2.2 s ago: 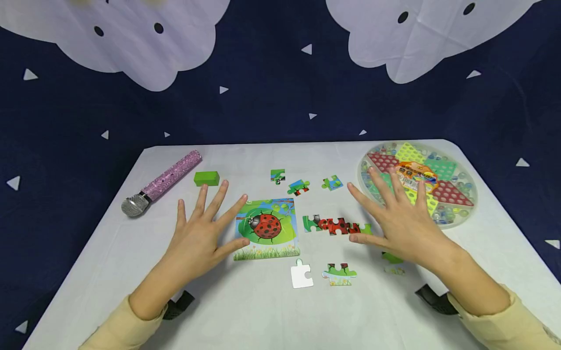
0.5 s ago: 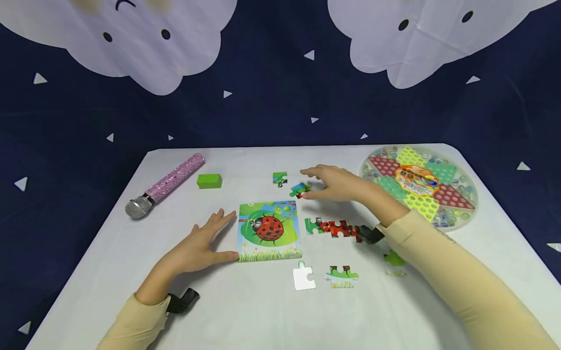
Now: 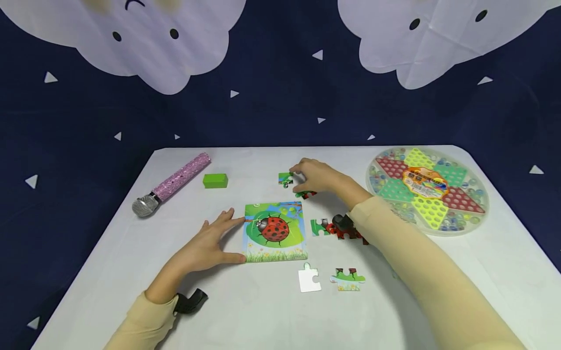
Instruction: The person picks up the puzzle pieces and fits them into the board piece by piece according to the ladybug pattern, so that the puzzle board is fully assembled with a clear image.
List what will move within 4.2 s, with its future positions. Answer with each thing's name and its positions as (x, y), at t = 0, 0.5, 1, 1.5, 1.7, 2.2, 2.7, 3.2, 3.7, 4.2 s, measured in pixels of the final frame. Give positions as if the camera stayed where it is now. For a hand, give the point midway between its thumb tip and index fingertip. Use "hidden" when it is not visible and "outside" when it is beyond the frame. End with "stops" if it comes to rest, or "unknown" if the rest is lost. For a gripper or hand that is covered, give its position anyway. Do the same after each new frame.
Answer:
green corner puzzle piece: (286, 179) (286, 179) (285, 179) (286, 179) (286, 179) (285, 180) (275, 191) (265, 208) (255, 211) (254, 212)
right hand: (292, 181) (291, 181) (290, 180) (292, 181) (292, 181) (291, 182) (281, 192) (271, 209) (265, 216) (262, 218)

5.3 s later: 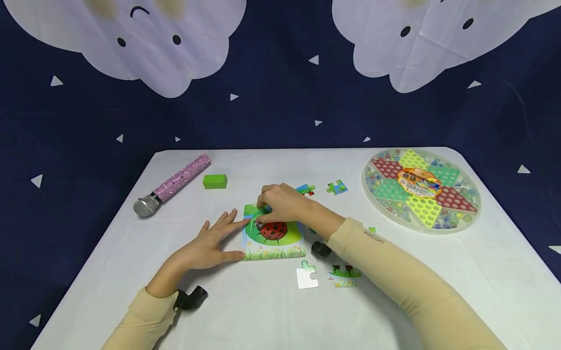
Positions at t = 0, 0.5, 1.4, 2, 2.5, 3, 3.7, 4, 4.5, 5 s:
right hand: (258, 216) (272, 190) (303, 178) (306, 186) (307, 190) stops

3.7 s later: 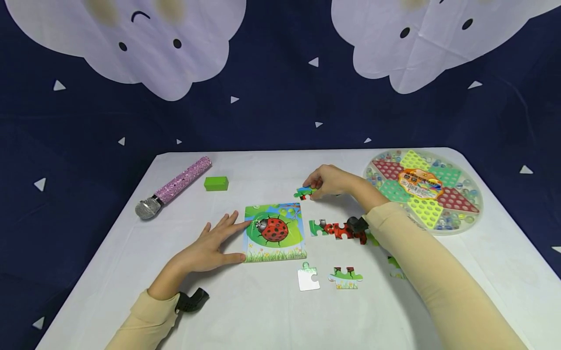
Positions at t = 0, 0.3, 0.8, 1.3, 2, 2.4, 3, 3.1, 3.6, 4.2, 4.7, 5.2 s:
blue, green and red puzzle piece: (304, 193) (305, 192) (306, 193) (307, 193) (307, 194) (302, 194) (285, 205) (281, 208) (277, 212) stops
right hand: (308, 194) (309, 194) (310, 195) (308, 196) (310, 198) (305, 197) (288, 208) (285, 211) (276, 218) (273, 218) stops

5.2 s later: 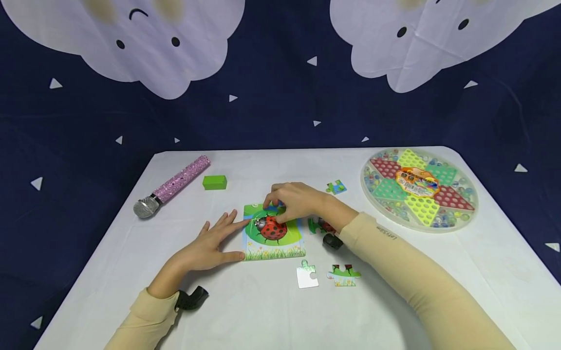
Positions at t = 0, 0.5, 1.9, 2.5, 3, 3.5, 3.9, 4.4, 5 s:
right hand: (271, 215) (284, 197) (334, 186) (334, 187) (331, 187) (332, 187) (333, 188) (334, 189) (328, 189)

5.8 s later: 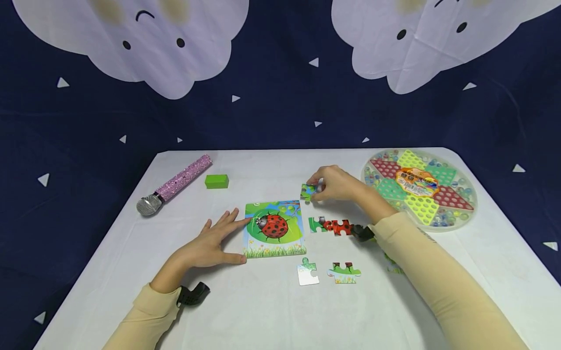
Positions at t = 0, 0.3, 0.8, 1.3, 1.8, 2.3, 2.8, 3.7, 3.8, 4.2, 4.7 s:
blue and green corner puzzle piece: (309, 192) (302, 195) (292, 205) (290, 208) (290, 208) (290, 208) (290, 208) hidden hidden hidden hidden
right hand: (311, 193) (305, 196) (295, 206) (291, 211) (290, 212) (290, 213) (290, 214) (274, 218) (272, 219) (271, 219) (277, 216)

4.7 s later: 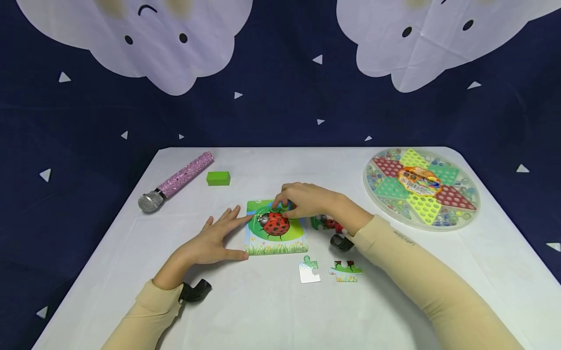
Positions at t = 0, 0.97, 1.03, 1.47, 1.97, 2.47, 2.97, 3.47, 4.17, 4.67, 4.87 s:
green puzzle piece with ladybug head: (318, 223) (318, 223) (318, 223) (318, 223) (318, 221) (318, 221) (318, 220) (318, 219) (308, 214) (297, 214) (289, 214)
right hand: (278, 214) (312, 212) (314, 213) (319, 222) (319, 223) (320, 223) (320, 224) (320, 224) (310, 218) (299, 218) (293, 218)

